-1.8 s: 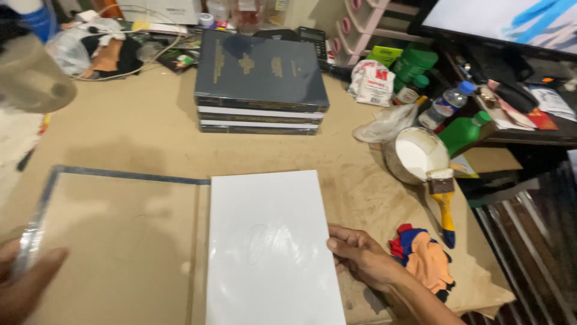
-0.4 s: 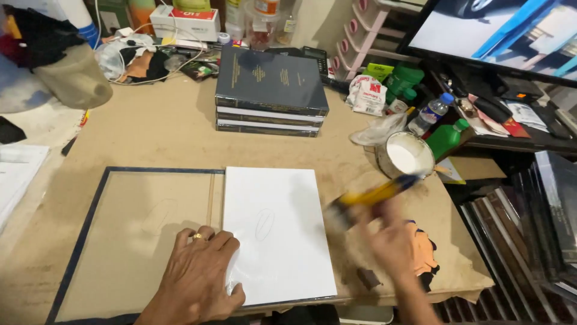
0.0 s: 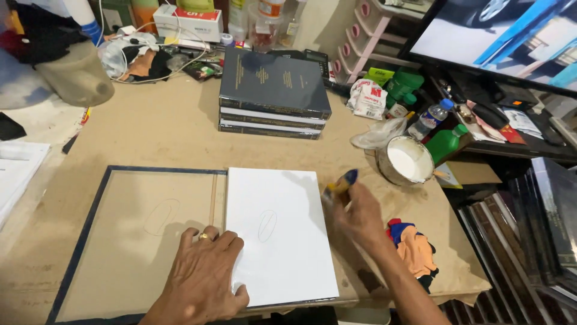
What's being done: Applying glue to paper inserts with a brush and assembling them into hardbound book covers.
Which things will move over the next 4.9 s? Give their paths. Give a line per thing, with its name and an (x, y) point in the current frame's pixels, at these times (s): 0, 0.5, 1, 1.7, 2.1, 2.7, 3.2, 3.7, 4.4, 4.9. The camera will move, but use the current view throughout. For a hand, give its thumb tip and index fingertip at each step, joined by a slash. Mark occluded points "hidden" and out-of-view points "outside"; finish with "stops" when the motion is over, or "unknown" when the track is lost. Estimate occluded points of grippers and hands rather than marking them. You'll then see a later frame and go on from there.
yellow-handled glue brush: (339, 188) (344, 181) (438, 191) (431, 201) stops
left hand: (244, 286)/(235, 255) (244, 285)/(236, 254) (242, 284)/(235, 256) (228, 287)/(234, 252) (227, 290)/(236, 251) (223, 292)/(233, 252) (130, 212)/(104, 192) (98, 204)/(83, 188) (109, 196)/(125, 194) (108, 196)/(106, 180)
right hand: (331, 196)/(337, 194) (331, 190)/(332, 185) (438, 192)/(433, 188) (354, 229)/(342, 226) (345, 217)/(334, 218) (327, 210)/(317, 215) (333, 222)/(329, 228) (330, 229)/(313, 227) (329, 228)/(313, 226) (330, 225)/(313, 219)

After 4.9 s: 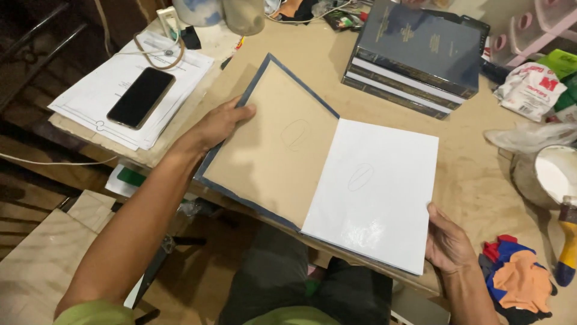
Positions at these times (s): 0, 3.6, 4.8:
dark hardbound book with white pages: (321, 175) (358, 150) (323, 138)
left hand: (254, 107)/(250, 97) (357, 195)/(355, 149) (322, 149)/(318, 101)
right hand: (429, 207)/(410, 196) (364, 181)/(343, 181) (350, 189)/(345, 148)

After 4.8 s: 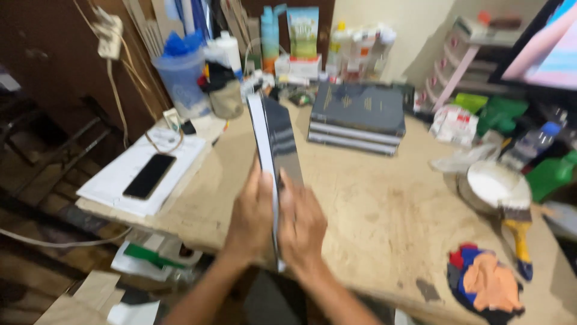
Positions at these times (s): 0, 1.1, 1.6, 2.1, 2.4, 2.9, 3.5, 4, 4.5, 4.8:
dark hardbound book with white pages: (274, 172) (376, 272) (377, 239) (317, 206) (321, 219) (311, 215) (313, 216) (315, 216) (312, 215) (310, 214)
multicolored cloth rag: (485, 283) (485, 283) (485, 283) (485, 283) (485, 283) (478, 271) (474, 276) (471, 286) (482, 275) (470, 257)
left hand: (265, 172)/(265, 148) (290, 259)/(299, 232) (304, 170)/(299, 153) (310, 171)/(279, 148) (289, 201)/(259, 160) (284, 162)/(275, 119) (290, 149)/(268, 121) (292, 148)/(272, 121) (302, 130)/(292, 127) (310, 125)/(308, 120)
right hand: (289, 197)/(283, 172) (473, 268)/(463, 248) (460, 252)/(467, 243) (332, 270)/(344, 238) (390, 251)/(383, 227) (488, 267)/(500, 263) (498, 278)/(473, 246) (472, 278)/(489, 260) (507, 254)/(502, 283) (465, 263)/(472, 251)

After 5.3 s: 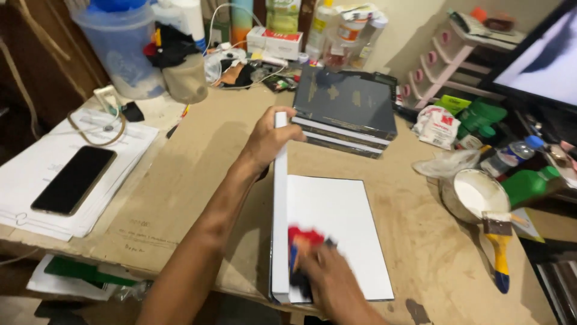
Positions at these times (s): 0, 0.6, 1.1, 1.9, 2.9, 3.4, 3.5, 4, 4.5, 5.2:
dark hardbound book with white pages: (290, 221) (313, 222) (288, 230) (290, 219) (302, 227) (299, 227) (298, 227) (301, 232) (295, 230) (288, 225)
multicolored cloth rag: (307, 253) (321, 252) (360, 254) (304, 233) (397, 186) (410, 204) (410, 204) (410, 204) (402, 202) (368, 251)
left hand: (300, 134)/(296, 118) (311, 142)/(302, 134) (283, 126)/(287, 131) (295, 131)/(294, 123) (302, 130)/(297, 123) (304, 129)/(299, 123) (302, 130)/(297, 123) (304, 131)/(298, 124) (293, 125)/(294, 121) (289, 127)/(289, 120)
right hand: (300, 267)/(293, 249) (303, 257)/(290, 245) (375, 263)/(367, 264) (297, 253)/(295, 249) (399, 187)/(395, 175) (324, 200)/(310, 189) (311, 194)/(311, 179) (361, 204)/(362, 190) (401, 205)/(401, 195) (428, 198)/(420, 182)

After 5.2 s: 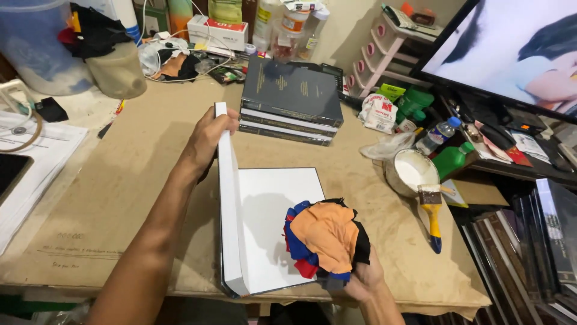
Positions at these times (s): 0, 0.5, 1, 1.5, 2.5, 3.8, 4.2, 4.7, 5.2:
dark hardbound book with white pages: (245, 224) (247, 224) (240, 216) (248, 215) (249, 222) (289, 231) (296, 233) (225, 231) (252, 236)
yellow-handled glue brush: (432, 214) (432, 214) (432, 214) (432, 214) (432, 214) (432, 214) (432, 214) (460, 194) (445, 170)
multicolored cloth rag: (325, 238) (321, 231) (261, 199) (282, 266) (307, 170) (428, 278) stops
left hand: (237, 124)/(238, 117) (237, 118)/(238, 120) (233, 123)/(238, 121) (239, 118)/(238, 122) (238, 122)/(237, 116) (304, 255)/(289, 190) (280, 300)/(268, 250) (191, 305)/(173, 290) (173, 257)/(180, 263)
right hand: (374, 183)/(366, 169) (337, 225)/(325, 209) (255, 213)/(240, 195) (272, 288)/(270, 281) (297, 174)/(300, 176) (351, 199)/(309, 208) (425, 215)/(399, 212) (463, 193)/(464, 194) (431, 167)/(442, 177)

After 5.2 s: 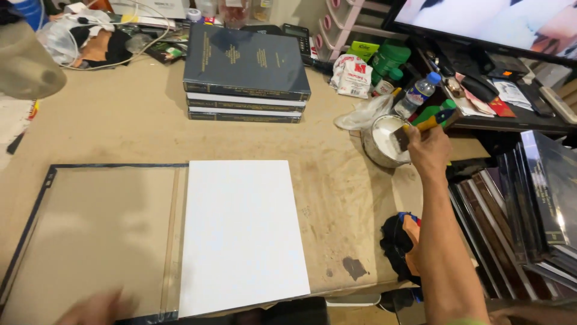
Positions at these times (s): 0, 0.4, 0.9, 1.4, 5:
yellow-handled glue brush: (422, 127) (441, 135) (435, 145) (405, 156) (262, 242)
left hand: (122, 274)/(135, 276) (219, 235)/(200, 204) (233, 243)/(215, 214) (271, 292)/(267, 267) unknown
right hand: (406, 126)/(419, 135) (437, 129)/(439, 129) (454, 138)/(432, 143) (421, 156)/(410, 151) (259, 255)/(251, 249)

